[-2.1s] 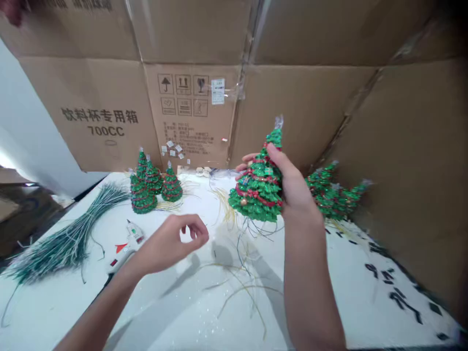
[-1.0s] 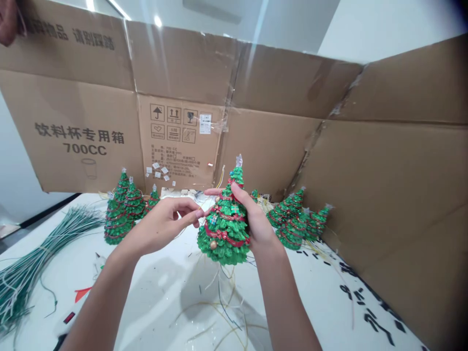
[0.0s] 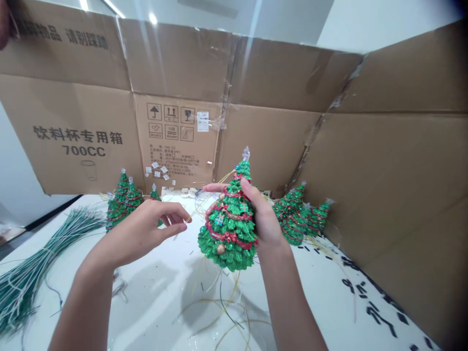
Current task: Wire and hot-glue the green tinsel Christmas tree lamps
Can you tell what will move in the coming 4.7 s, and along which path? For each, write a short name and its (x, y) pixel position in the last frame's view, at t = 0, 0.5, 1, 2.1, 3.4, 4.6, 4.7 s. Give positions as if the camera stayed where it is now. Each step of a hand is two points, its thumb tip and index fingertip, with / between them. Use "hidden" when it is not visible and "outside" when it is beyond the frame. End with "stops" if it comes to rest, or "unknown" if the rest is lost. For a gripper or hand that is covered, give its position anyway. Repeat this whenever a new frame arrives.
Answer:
green Christmas tree lamp with red garland: (231, 220) (226, 221) (227, 220) (228, 216) (216, 220) (196, 224) (202, 221)
yellow and white LED wire pair: (217, 184) (120, 185) (154, 233) (263, 282) (169, 208) (171, 181) (171, 176)
left hand: (192, 225)/(191, 228) (206, 205)/(197, 203) (224, 214)/(221, 216) (212, 219)/(221, 230) (213, 207)/(211, 212) (182, 179)/(184, 187) (180, 180)/(174, 185)
right hand: (239, 176)/(208, 188) (231, 176)/(205, 190) (229, 178)/(208, 191) (230, 176)/(209, 186) (218, 183)/(214, 194) (202, 199)/(195, 204) (208, 197)/(203, 199)

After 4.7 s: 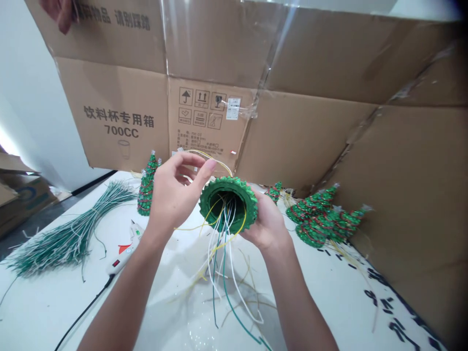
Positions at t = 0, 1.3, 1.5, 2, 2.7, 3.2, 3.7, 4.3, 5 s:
green Christmas tree lamp with red garland: (228, 204) (245, 198) (245, 198) (249, 195) (259, 200) (249, 196) (244, 195) stops
yellow and white LED wire pair: (208, 157) (260, 173) (260, 172) (278, 170) (343, 209) (297, 181) (304, 178) (305, 176) (297, 174)
left hand: (218, 161)/(209, 166) (240, 189)/(246, 198) (238, 188)/(244, 197) (241, 189)/(249, 198) (244, 201)/(248, 222) (240, 190)/(249, 203) (237, 185)/(246, 192) (240, 185)/(248, 191) (237, 188)/(246, 191)
right hand: (236, 183)/(232, 184) (252, 178)/(246, 180) (251, 178)/(244, 178) (275, 167)/(254, 174) (296, 179)/(272, 173) (276, 171)/(256, 175) (269, 173)/(254, 175) (263, 172)/(256, 176) (261, 170)/(252, 176)

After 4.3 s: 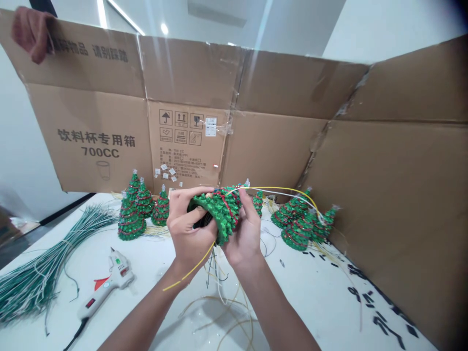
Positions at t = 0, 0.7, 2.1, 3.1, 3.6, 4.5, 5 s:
green Christmas tree lamp with red garland: (221, 211) (222, 210) (221, 210) (230, 210) (225, 210) (225, 211) (230, 210)
yellow and white LED wire pair: (269, 189) (264, 187) (261, 185) (253, 178) (241, 179) (239, 171) (251, 171)
left hand: (217, 201)/(224, 206) (214, 204)/(222, 206) (213, 204)/(224, 210) (225, 210)/(236, 213) (224, 214)/(235, 214) (225, 211)/(227, 222) (227, 216)/(228, 228)
right hand: (236, 187)/(231, 191) (235, 185)/(228, 191) (234, 190)/(229, 190) (248, 186)/(237, 186) (240, 186)/(232, 189) stops

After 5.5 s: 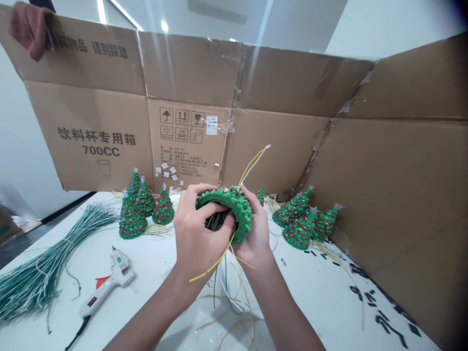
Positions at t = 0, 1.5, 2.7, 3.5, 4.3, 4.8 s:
green Christmas tree lamp with red garland: (228, 210) (241, 206) (240, 205) (237, 205) (233, 209) (240, 208)
yellow and white LED wire pair: (247, 171) (238, 211) (233, 215) (220, 237) (223, 243) (227, 247)
left hand: (228, 209)/(232, 212) (228, 228)/(226, 243) (230, 213)/(235, 220) (231, 224)/(231, 231) (229, 213)/(235, 218) (231, 219)/(234, 223)
right hand: (240, 185)/(231, 190) (254, 179)/(249, 183) (253, 182)/(244, 186) (252, 180)/(246, 185) (247, 183)/(242, 188) (255, 180)/(250, 186)

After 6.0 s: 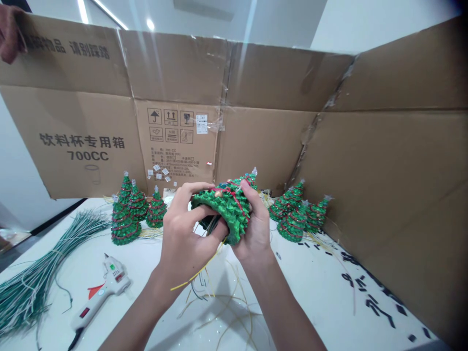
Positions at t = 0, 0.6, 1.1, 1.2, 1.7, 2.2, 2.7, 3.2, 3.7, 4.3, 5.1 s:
green Christmas tree lamp with red garland: (227, 207) (227, 211) (226, 219) (228, 220) (223, 217) (221, 213) (220, 212) (223, 210) stops
left hand: (220, 213)/(227, 215) (218, 214)/(226, 213) (217, 223)/(226, 238) (218, 223)/(226, 242) (214, 221)/(214, 243) (216, 223)/(212, 244) (215, 223)/(213, 241) (211, 223)/(216, 240) (211, 222)/(222, 229) (212, 219)/(217, 235) (211, 222)/(219, 239)
right hand: (241, 179)/(234, 185) (244, 190)/(232, 186) (244, 203)/(238, 183) (246, 206)/(239, 182) (240, 203)/(229, 174) (239, 202)/(224, 185) (236, 204)/(225, 187) (239, 203)/(232, 201) (239, 202)/(233, 200) (236, 204)/(229, 199) (236, 205)/(228, 194)

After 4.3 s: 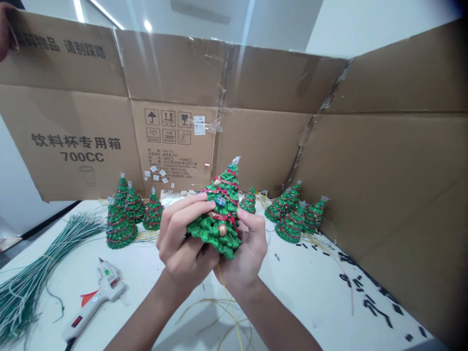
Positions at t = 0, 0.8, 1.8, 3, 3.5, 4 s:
green Christmas tree lamp with red garland: (220, 214) (223, 215) (225, 218) (226, 215) (231, 207) (247, 192)
left hand: (211, 222)/(215, 239) (210, 225)/(217, 243) (221, 229)/(215, 207) (210, 223)/(216, 204) (213, 219)/(224, 222) (146, 250)/(153, 246)
right hand: (235, 207)/(227, 202) (234, 208)/(227, 196) (238, 213)/(229, 191) (239, 213)/(234, 210) (249, 201)/(238, 188) (266, 188)/(261, 179)

